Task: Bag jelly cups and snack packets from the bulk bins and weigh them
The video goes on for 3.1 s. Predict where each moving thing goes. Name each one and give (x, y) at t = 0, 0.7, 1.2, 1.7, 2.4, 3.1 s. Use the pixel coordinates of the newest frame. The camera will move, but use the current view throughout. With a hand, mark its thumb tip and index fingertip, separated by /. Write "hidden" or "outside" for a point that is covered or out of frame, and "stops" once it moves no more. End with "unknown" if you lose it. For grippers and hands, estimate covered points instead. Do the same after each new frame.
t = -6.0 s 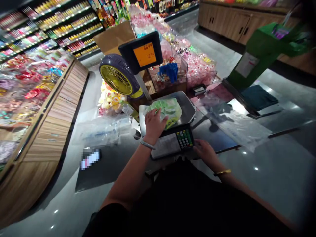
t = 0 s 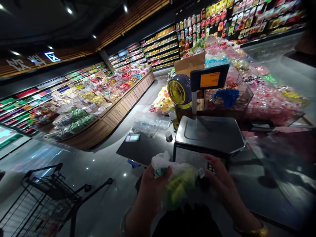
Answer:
plastic bag of green and yellow jelly: (177, 184) (109, 211) outside outside outside outside
left hand: (171, 165)/(166, 163) (87, 192)/(96, 196) (68, 236)/(79, 217) (54, 235)/(69, 235) outside/(57, 228) outside
right hand: (201, 171)/(202, 158) (129, 182)/(131, 183) (81, 210)/(81, 210) (70, 218)/(69, 221) (74, 224)/(73, 201) unknown

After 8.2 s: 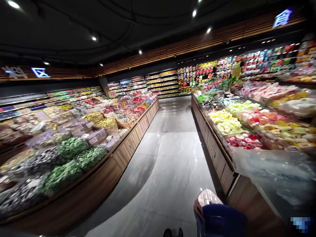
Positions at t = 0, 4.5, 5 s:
right hand: (193, 223)/(192, 222) (190, 95)/(190, 95) (203, 92)/(203, 93)

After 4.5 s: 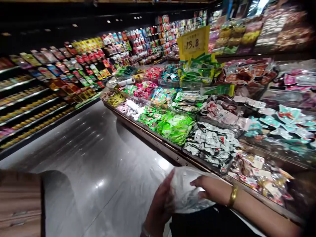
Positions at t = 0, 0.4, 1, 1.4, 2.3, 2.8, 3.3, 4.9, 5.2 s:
clear plastic bag: (185, 190) (189, 158) (190, 140) (190, 129) (194, 137) (195, 138) (197, 136) (199, 134) (195, 135)
black and white snack packet: hidden hidden hidden hidden (202, 121) (221, 109) (206, 129) hidden hidden
left hand: (173, 179)/(179, 174) (173, 153)/(174, 148) (178, 135)/(172, 135) (177, 126)/(177, 124) (179, 133)/(176, 129) (180, 134)/(180, 131) (183, 131)/(185, 129) (188, 127)/(188, 123) (185, 130)/(186, 126)
right hand: (198, 196)/(188, 186) (212, 138)/(209, 137) (208, 136)/(206, 131) unknown

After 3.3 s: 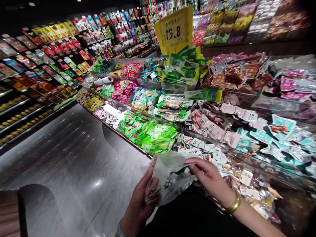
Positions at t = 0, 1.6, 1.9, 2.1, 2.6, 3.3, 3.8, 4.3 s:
clear plastic bag: (170, 176) (172, 178) (168, 177) (170, 175) (169, 172) (168, 170) (167, 172) (164, 173)
black and white snack packet: hidden hidden hidden hidden (200, 148) (216, 141) (172, 173) (167, 176)
left hand: (152, 170)/(158, 164) (156, 170)/(159, 157) (153, 171)/(157, 160) (152, 170)/(156, 161) (150, 169)/(153, 164) (149, 167)/(153, 157) (154, 167)/(157, 154) (147, 172)/(148, 158)
right hand: (190, 166)/(182, 163) (186, 170)/(180, 173) unknown

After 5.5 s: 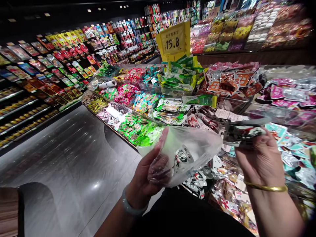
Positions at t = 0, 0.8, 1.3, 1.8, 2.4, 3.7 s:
clear plastic bag: hidden (188, 149) (193, 154) (203, 152) (191, 149) (193, 146)
black and white snack packet: (244, 133) (187, 157) (195, 156) hidden hidden hidden
right hand: (255, 134)/(256, 127) (222, 136)/(217, 134) (208, 158)/(206, 156) unknown

